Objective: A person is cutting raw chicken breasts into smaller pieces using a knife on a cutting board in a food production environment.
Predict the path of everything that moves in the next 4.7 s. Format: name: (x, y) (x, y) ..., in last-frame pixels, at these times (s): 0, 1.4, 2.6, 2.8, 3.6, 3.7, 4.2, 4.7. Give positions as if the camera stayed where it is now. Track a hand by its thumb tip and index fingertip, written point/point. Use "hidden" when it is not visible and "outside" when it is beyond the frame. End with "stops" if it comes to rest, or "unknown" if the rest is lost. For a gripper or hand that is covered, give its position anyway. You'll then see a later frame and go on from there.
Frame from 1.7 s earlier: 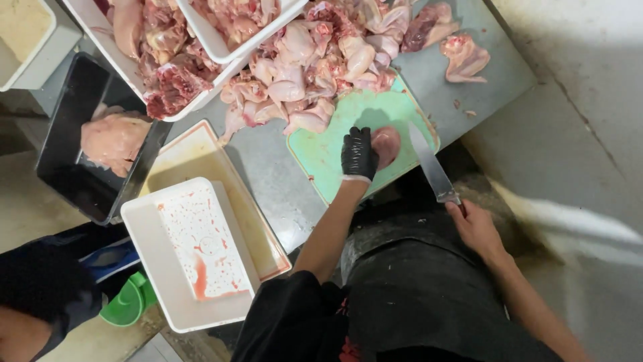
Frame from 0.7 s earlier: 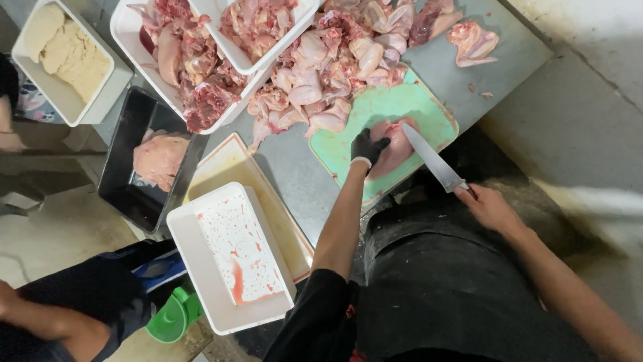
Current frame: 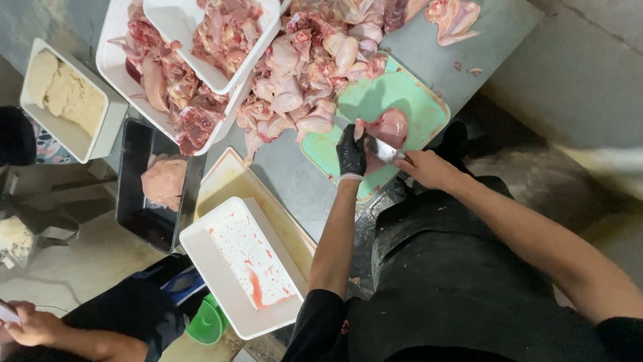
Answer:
large kitchen knife: (380, 148) (419, 163) (387, 175) (391, 180) (405, 193) (407, 192) (434, 173) (430, 150)
boneless chicken breast: (388, 134) (409, 102) stops
small chicken tenderloin strip: (359, 131) (356, 154) (359, 155) (359, 155) (356, 156) (355, 159) (356, 180) (159, 181)
left hand: (361, 128)/(361, 128) (370, 172)/(344, 151) (375, 161)/(347, 148) (374, 161)/(347, 148) (363, 161)/(347, 143) (354, 161)/(345, 144) (348, 174)/(343, 169) (210, 165)/(189, 165)
right hand: (396, 160)/(412, 171) (438, 184)/(457, 190) (401, 190)/(418, 205) (405, 191)/(423, 205) (428, 209)/(442, 214) (438, 209)/(452, 213) (464, 195)/(468, 203) (453, 173)/(461, 189)

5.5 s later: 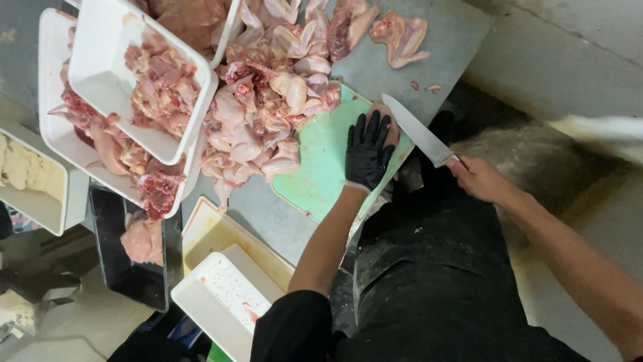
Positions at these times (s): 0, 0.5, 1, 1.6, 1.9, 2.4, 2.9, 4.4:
large kitchen knife: (424, 138) (389, 122) (404, 175) (405, 237) (394, 167) (387, 219) (423, 147) (366, 155)
boneless chicken breast: (382, 131) (382, 131) (382, 131) (371, 152) (376, 151) stops
thin chicken breast slice: hidden hidden hidden hidden (338, 152) (293, 169) (299, 186) (299, 186)
left hand: (392, 144)/(388, 116) (394, 147)/(387, 120) (394, 155)/(387, 126) (338, 138)/(333, 126) (314, 142)/(307, 136) (284, 172)/(277, 166) (387, 153)/(385, 129) (398, 164)/(391, 127)
right hand: (447, 160)/(455, 178) (405, 142)/(422, 160) (421, 184)/(438, 203) (435, 236)/(451, 246) (416, 183)/(435, 199) (408, 226)/(427, 229) (449, 171)/(454, 191) (387, 168)/(409, 183)

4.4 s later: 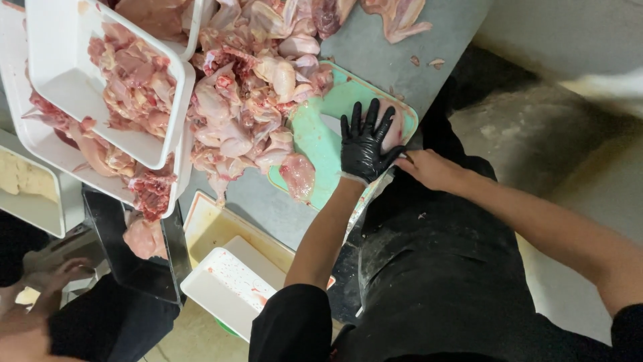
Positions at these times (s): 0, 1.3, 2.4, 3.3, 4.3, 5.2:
large kitchen knife: (368, 143) (385, 165) (366, 171) (422, 132) (381, 140) (368, 150)
boneless chicken breast: (386, 133) (386, 133) (386, 133) (381, 149) (374, 122) (374, 122)
thin chicken breast slice: hidden (340, 143) (280, 156) (275, 182) stops
left hand: (403, 149)/(393, 110) (323, 130)/(317, 121) (275, 172)/(257, 163) (384, 131)/(381, 119) (370, 139)/(352, 116) (370, 143)/(341, 123)
right hand: (392, 157)/(415, 171) (409, 181)/(427, 194) (392, 188)/(412, 198) (439, 167)/(443, 189) (404, 166)/(417, 181) (383, 170)/(399, 191)

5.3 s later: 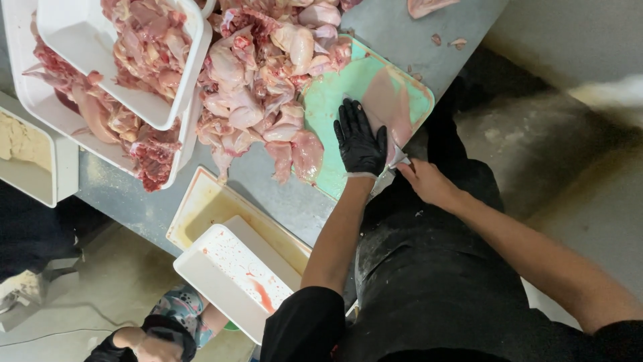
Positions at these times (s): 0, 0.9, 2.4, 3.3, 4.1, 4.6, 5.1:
large kitchen knife: (389, 148) (407, 210) (400, 183) (401, 89) (450, 134) (413, 94) (424, 96)
boneless chicken breast: (388, 109) (388, 109) (388, 109) (395, 113) (390, 114) (319, 145) (309, 138)
small chicken breast slice: hidden (350, 126) (326, 164) (312, 147) (312, 147) hidden hidden
left hand: (384, 127)/(357, 103) (356, 127)/(333, 107) (310, 160)/(313, 154) (390, 110)/(379, 108) (390, 121)/(373, 115) (339, 153)/(322, 141) (320, 141)/(294, 147)
right hand: (398, 159)/(413, 181) (439, 224)/(451, 226) (427, 207)/(439, 191) (426, 125)/(443, 116) (480, 168)/(497, 159) (446, 122)/(465, 115) (461, 114)/(484, 118)

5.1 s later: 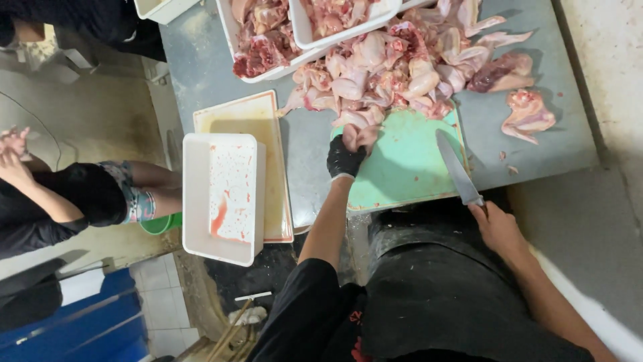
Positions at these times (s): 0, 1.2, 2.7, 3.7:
large kitchen knife: (459, 175) (476, 166) (442, 181) (434, 189)
boneless chicken breast: (360, 138) (359, 140) (350, 143) (368, 158)
left hand: (366, 145)/(343, 135) (365, 141)/(368, 138) (339, 21)/(334, 7) (380, 156)/(377, 137)
right hand: (472, 204)/(482, 220) (489, 206)/(488, 220) (444, 219)/(446, 234) (442, 221)/(443, 238)

